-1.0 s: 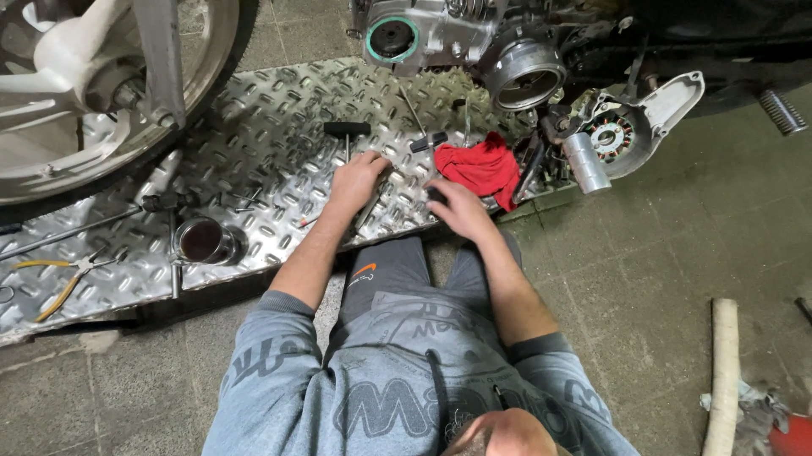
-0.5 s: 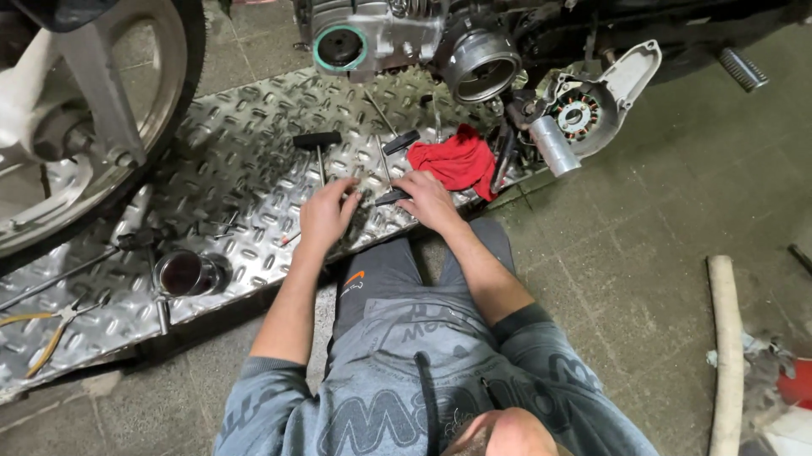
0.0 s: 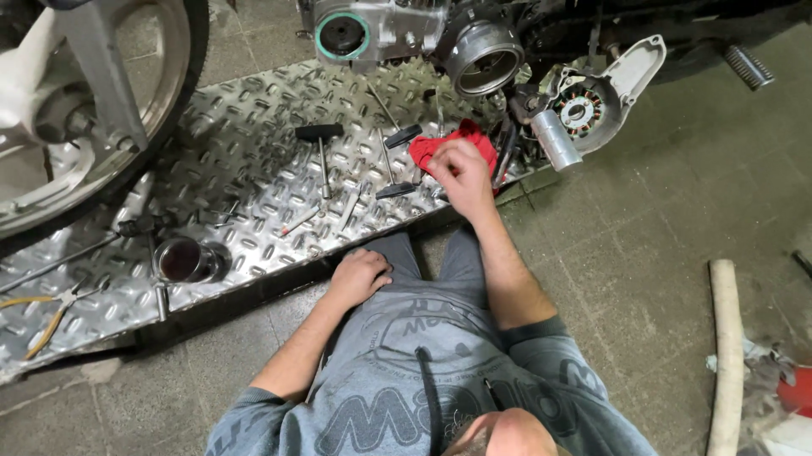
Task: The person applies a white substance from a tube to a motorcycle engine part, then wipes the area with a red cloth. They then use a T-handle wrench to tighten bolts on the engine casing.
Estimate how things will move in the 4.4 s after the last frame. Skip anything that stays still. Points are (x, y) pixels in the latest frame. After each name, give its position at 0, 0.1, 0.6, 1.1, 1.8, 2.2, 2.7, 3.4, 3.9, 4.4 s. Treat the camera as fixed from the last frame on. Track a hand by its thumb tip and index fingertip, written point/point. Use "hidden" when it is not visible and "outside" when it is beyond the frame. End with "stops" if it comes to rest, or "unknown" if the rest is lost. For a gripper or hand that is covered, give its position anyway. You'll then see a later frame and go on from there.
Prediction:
long silver bolt: hidden hidden hidden hidden hidden hidden hidden hidden (354, 233) (365, 103)
left hand: (391, 282)/(388, 273) (390, 276)/(389, 269) (383, 276)/(369, 271) (389, 285)/(384, 271) (242, 251)/(231, 238) (112, 272)/(105, 270) (221, 196)/(214, 189) (192, 191)/(193, 190) (354, 231)/(358, 226) (328, 188)/(314, 162)
right hand: (431, 166)/(439, 166) (425, 176)/(428, 169) (449, 193)/(449, 186) (406, 229)/(407, 221) (414, 245)/(412, 236) (419, 246)/(416, 238) (411, 251)/(407, 243) (428, 244)/(423, 235) (370, 246)/(364, 233) (379, 126)/(371, 124)

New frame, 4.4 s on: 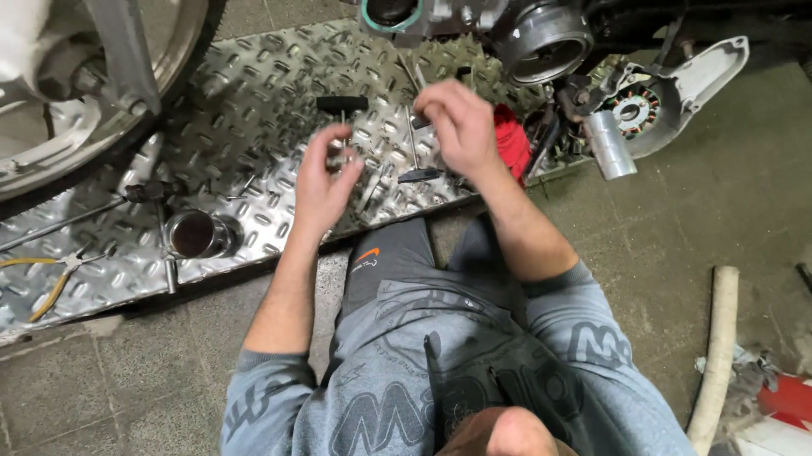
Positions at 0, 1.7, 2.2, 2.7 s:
long silver bolt: (419, 76) (434, 59) hidden hidden
right hand: (431, 105)/(422, 102) (430, 107)/(430, 106) (432, 153)/(433, 137) (478, 235)/(476, 214)

